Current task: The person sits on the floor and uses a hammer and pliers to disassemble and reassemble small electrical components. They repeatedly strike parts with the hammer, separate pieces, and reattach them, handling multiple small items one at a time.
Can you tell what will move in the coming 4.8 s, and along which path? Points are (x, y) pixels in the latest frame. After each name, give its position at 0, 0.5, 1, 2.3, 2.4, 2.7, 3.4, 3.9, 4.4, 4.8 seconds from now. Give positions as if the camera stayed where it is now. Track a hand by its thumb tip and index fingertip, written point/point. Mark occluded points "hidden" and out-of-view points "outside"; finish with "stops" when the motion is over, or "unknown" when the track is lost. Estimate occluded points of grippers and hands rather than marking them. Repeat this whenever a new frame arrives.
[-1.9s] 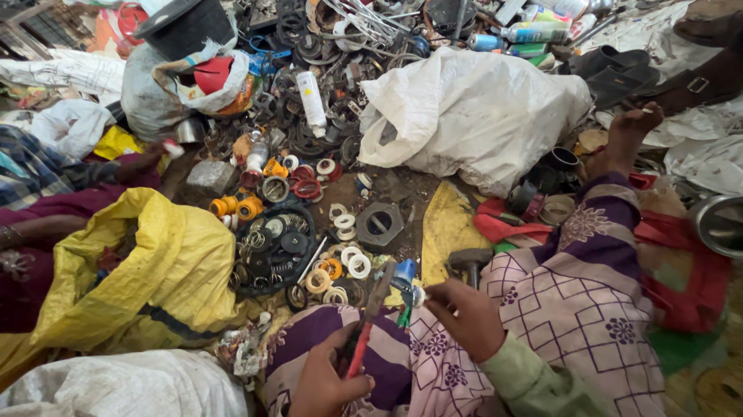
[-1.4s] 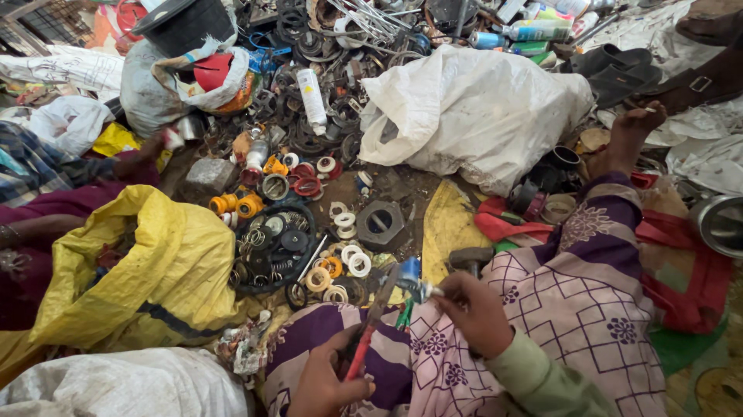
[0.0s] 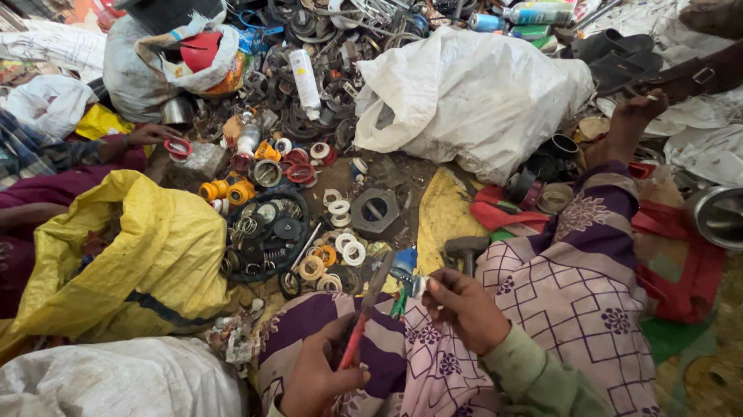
red-handled pliers: (362, 317) (362, 315) (365, 317) (432, 295) stops
blue plastic valve with white knob: (407, 272) (408, 268) (415, 275) (384, 313) (382, 311) (375, 315) (375, 318) (393, 319) (382, 331) (381, 332)
left hand: (364, 376)/(363, 319) (366, 376)/(359, 312) (360, 368)/(374, 325) (369, 276)/(375, 298) (367, 276)/(373, 300) (356, 279)/(370, 300) (356, 281)/(368, 296) (379, 281)/(383, 303) (366, 287)/(377, 309) (373, 291)/(384, 318)
right hand: (432, 280)/(427, 288) (444, 270)/(424, 300) (439, 300)/(444, 292) (391, 332)/(395, 338) (398, 329)/(404, 322) (398, 333)/(395, 340) (399, 335)/(395, 336) (394, 346)/(398, 367) (390, 354)/(400, 351) (396, 342)/(396, 371)

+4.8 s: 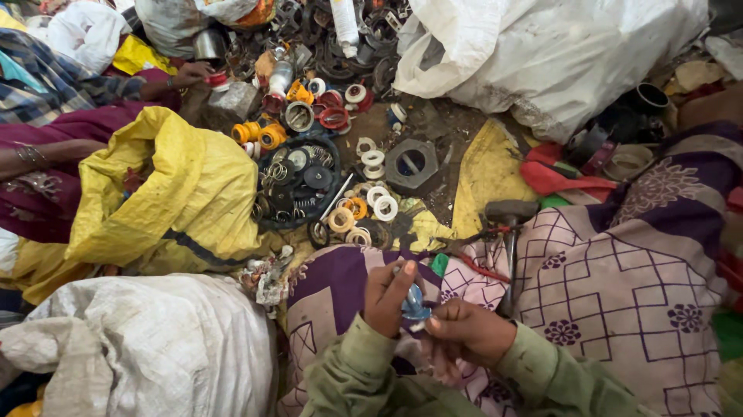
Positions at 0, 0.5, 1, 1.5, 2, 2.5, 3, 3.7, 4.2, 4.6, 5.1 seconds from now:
blue plastic valve with white knob: (414, 307) (409, 302) (421, 306) (428, 306) (423, 299) (407, 294) (414, 285) (425, 296) (411, 291) (400, 297) (422, 292)
left hand: (410, 264)/(420, 293) (395, 263)/(407, 282) (407, 266)/(416, 288) (417, 270)/(412, 291) (409, 267)/(415, 282) (402, 262)/(413, 278) (398, 247)/(411, 271) (408, 260)/(416, 283) (401, 257)/(415, 280) (382, 258)/(404, 290) (408, 257)/(415, 282)
right hand: (431, 319)/(427, 347) (421, 341)/(429, 340) (423, 332)/(428, 355) (454, 330)/(457, 326) (438, 316)/(453, 318) (432, 300)/(418, 329) (421, 313)/(445, 315) (430, 319)/(451, 333) (421, 319)/(431, 312) (420, 316)/(415, 329) (430, 313)/(447, 317)

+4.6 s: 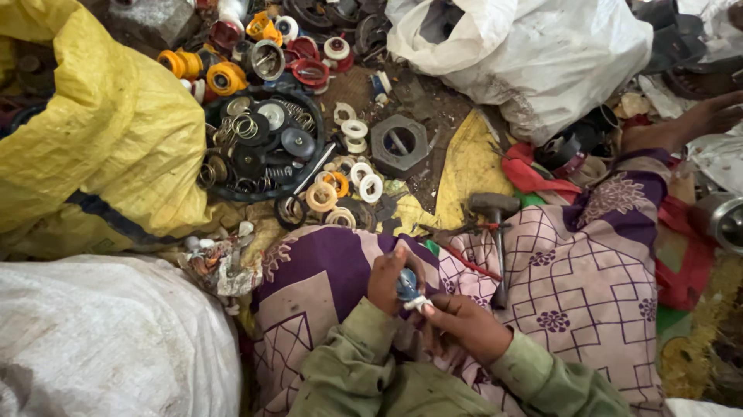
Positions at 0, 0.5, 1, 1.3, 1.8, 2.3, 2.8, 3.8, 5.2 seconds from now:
blue plastic valve with white knob: (409, 288) (425, 282) (416, 279) (424, 286) (426, 286) (417, 287) (429, 282) (418, 284) (417, 290)
left hand: (397, 247)/(416, 281) (418, 245)/(417, 271) (408, 240)/(418, 268) (420, 248)/(428, 271) (421, 249)/(417, 273) (410, 245)/(422, 277) (421, 242)/(418, 263) (414, 247)/(409, 268) (405, 249)/(419, 269)
right hand: (429, 308)/(418, 320) (431, 303)/(446, 306) (438, 299)/(430, 312) (431, 300)/(421, 324) (450, 311)/(451, 304) (427, 310)/(424, 332) (445, 311)/(449, 304) (435, 311)/(439, 307) (417, 311)/(438, 313)

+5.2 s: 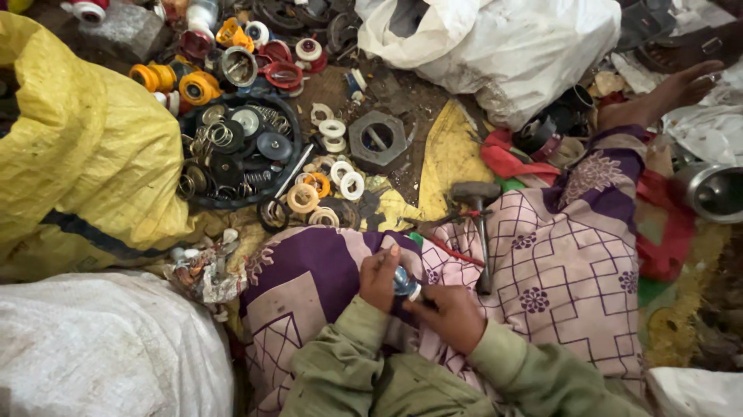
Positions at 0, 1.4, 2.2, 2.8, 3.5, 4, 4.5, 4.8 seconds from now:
blue plastic valve with white knob: (405, 284) (408, 279) (415, 279) (417, 282) (424, 281) (416, 280) (414, 279) (421, 265)
left hand: (390, 244)/(406, 263) (393, 244)/(407, 262) (417, 251)/(415, 265) (410, 255)/(408, 262) (420, 256)/(415, 260) (415, 251)/(413, 267) (414, 255)/(415, 260) (428, 277)/(423, 251)
right hand: (407, 305)/(428, 305) (416, 303)/(419, 277) (422, 294)/(424, 284) (417, 293)/(423, 281) (433, 279)/(436, 282) (416, 295)/(424, 275) (423, 286)/(427, 273) (448, 259)/(435, 259)

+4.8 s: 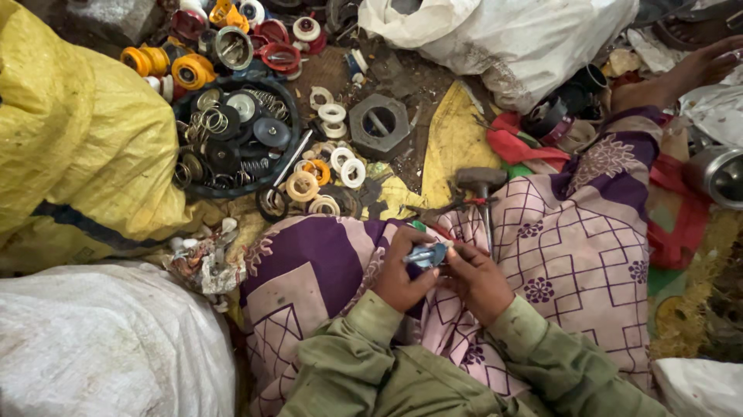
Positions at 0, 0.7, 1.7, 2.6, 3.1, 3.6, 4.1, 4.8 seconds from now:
blue plastic valve with white knob: (425, 256) (430, 249) (418, 260) (412, 259) (410, 266) (404, 269) (404, 266) (415, 271)
left hand: (433, 269)/(427, 242) (402, 248)/(414, 221) (411, 238)/(425, 236) (404, 239)/(417, 238) (401, 240)/(418, 240) (393, 242)/(414, 245) (389, 240)/(400, 236) (408, 244)/(412, 240)
right hand: (454, 250)/(440, 249) (465, 248)/(451, 244) (442, 257)/(433, 279) (432, 264)/(427, 277) (429, 264)/(423, 275) (420, 287)/(426, 279) (426, 283)/(430, 271) (434, 278)/(433, 257)

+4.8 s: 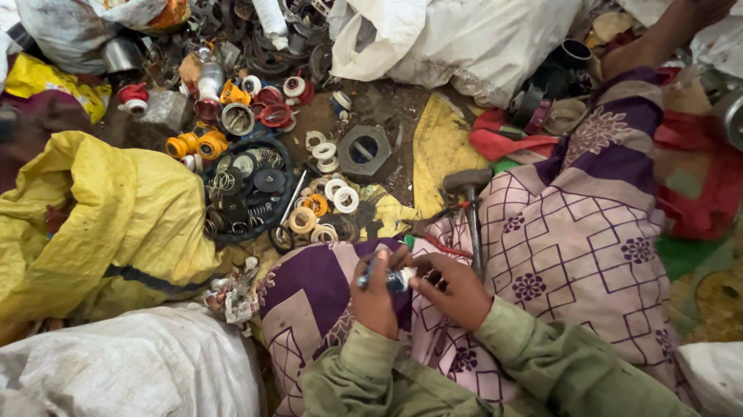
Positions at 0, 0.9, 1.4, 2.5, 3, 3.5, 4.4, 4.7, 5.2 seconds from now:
blue plastic valve with white knob: (395, 279) (393, 281) (400, 287) (412, 288) (396, 285) (401, 284) (395, 281) (402, 284) (417, 275)
left hand: (381, 256)/(390, 252) (373, 259)/(390, 258) (381, 261)/(395, 258) (394, 267)/(404, 264) (375, 267)/(391, 262) (382, 269)/(393, 262) (372, 265)/(386, 259) (380, 266)/(398, 263) (430, 293)/(411, 249)
right hand: (414, 284)/(414, 265) (417, 294)/(415, 274) (420, 278)/(419, 268) (427, 268)/(421, 282) (417, 294)/(418, 276) (423, 273)/(416, 269) (418, 287)/(413, 264) (421, 275)/(420, 280) (440, 263)/(441, 282)

